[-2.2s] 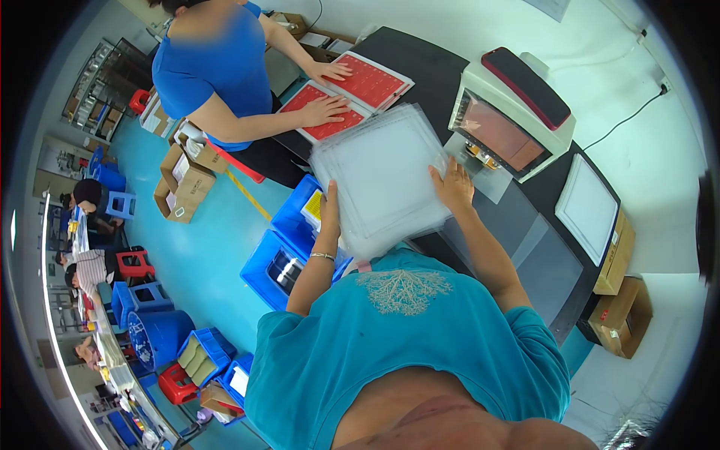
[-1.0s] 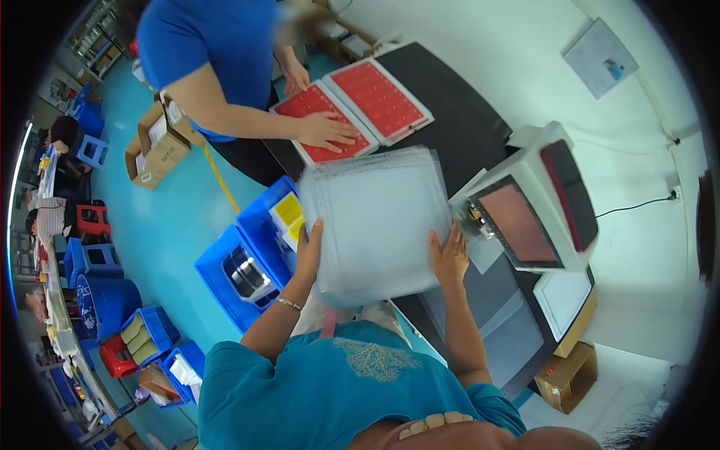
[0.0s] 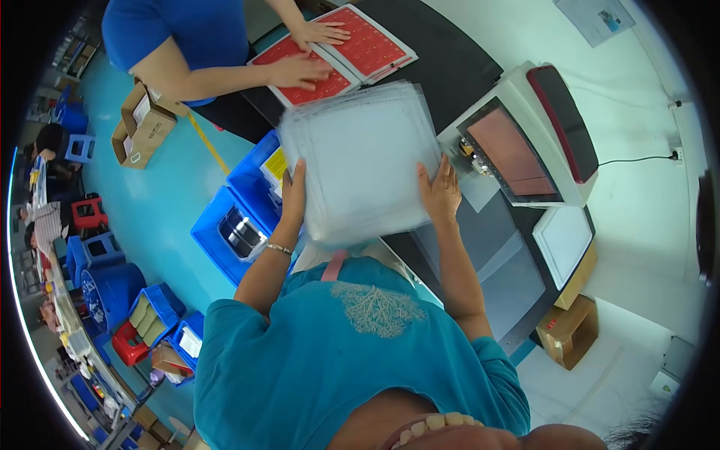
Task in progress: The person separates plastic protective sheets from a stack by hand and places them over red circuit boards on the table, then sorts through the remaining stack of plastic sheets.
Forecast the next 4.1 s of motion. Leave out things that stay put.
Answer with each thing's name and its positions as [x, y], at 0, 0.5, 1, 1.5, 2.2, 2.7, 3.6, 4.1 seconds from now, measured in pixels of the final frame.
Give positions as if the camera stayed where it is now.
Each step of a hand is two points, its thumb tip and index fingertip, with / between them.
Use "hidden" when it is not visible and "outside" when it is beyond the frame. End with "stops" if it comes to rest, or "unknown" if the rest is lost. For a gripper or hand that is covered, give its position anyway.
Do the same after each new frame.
left hand: [300, 163]/[294, 167] [268, 129]/[246, 113] [325, 66]/[329, 50] [337, 74]/[332, 53] [331, 74]/[328, 57] [335, 75]/[330, 56] [361, 50]/[358, 33] [360, 49]/[358, 33]
right hand: [418, 167]/[448, 155] [381, 85]/[391, 72] [351, 29]/[357, 17] [336, 42]/[336, 31] [334, 41]/[338, 29] [338, 41]/[341, 31] [376, 32]/[384, 28] [377, 31]/[383, 26]

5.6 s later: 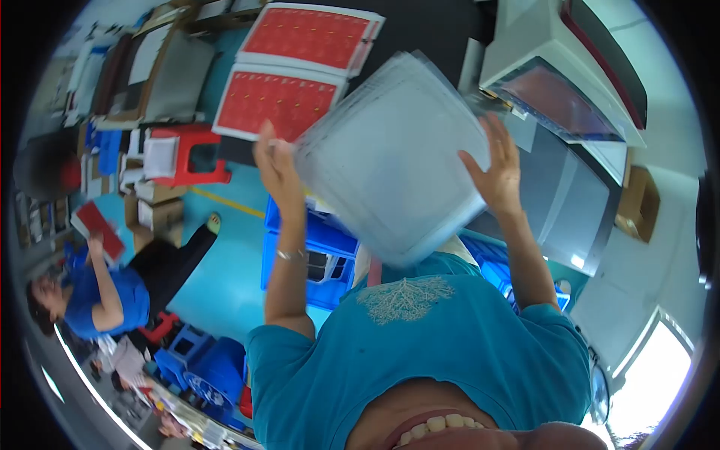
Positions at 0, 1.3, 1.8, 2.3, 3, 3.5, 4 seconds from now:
clear plastic protective sheet: hidden [425, 179] [426, 196] [424, 345] [299, 329] [192, 157] [251, 52]
left hand: [283, 143]/[268, 127] [386, 229]/[329, 226] [411, 258]/[397, 229] [362, 424]/[352, 419] [321, 430]/[217, 378] [239, 248]/[218, 223] [257, 122]/[250, 112]
right hand: [465, 152]/[482, 121] [530, 168]/[527, 155] [535, 178]/[533, 163] [545, 262]/[586, 232] [554, 169]/[542, 133] outside outside

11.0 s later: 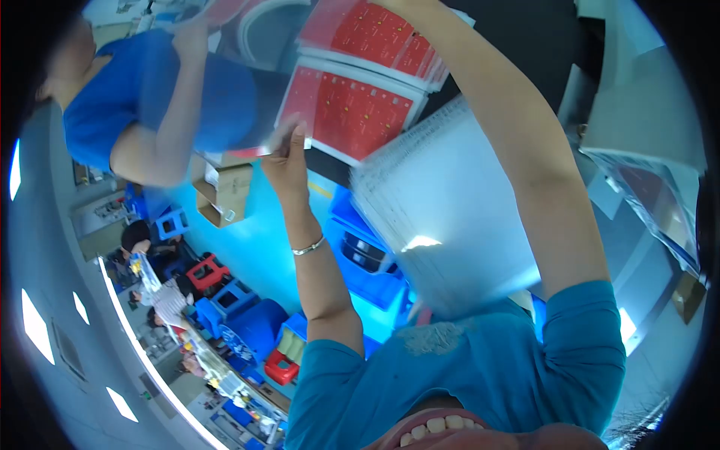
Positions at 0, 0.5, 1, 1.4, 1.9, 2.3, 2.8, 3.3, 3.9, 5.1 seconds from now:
stack of translucent plastic sheets: [450, 211] [450, 211] [450, 211] [450, 211] [450, 211] [450, 211] [472, 214] [473, 195] stops
clear plastic protective sheet: [253, 67] [452, 257] [473, 260] [462, 337] [464, 217] [462, 194] hidden hidden hidden hidden
left hand: [299, 128]/[293, 119] [433, 333]/[432, 307] [457, 335]/[454, 309] [401, 367]/[404, 321] [491, 321]/[511, 301] [482, 368]/[497, 366] [411, 298]/[399, 282] [403, 271]/[388, 250] [393, 250]/[381, 228] [397, 262]/[378, 241]
right hand: outside [549, 196]/[549, 191] [573, 214]/[573, 206] [595, 320]/[590, 306] [451, 132]/[443, 128] [444, 97]/[429, 78] [557, 194]/[573, 164] [551, 201]/[568, 165] [531, 188]/[556, 142] [538, 197]/[546, 160]

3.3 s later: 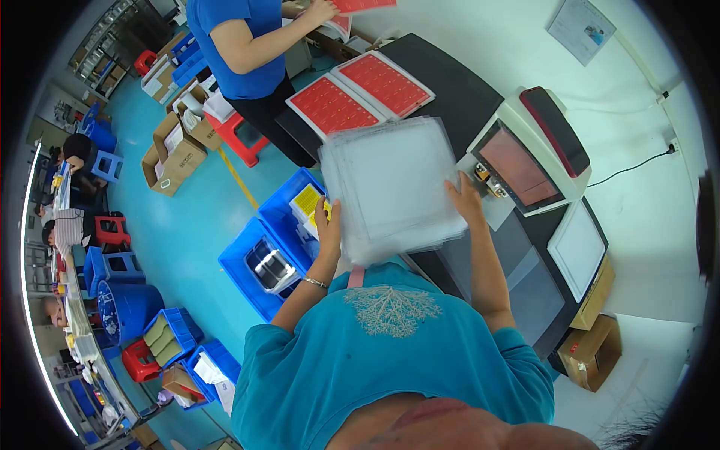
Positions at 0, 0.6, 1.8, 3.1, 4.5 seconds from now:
left hand: [336, 202]/[325, 196] [337, 180]/[324, 185] [336, 189]/[318, 193] [327, 130]/[319, 108] [313, 188]/[319, 187]
right hand: [446, 182]/[462, 172] [435, 173]/[456, 161] [438, 170]/[448, 167] [439, 172]/[450, 168] [440, 171]/[456, 169]

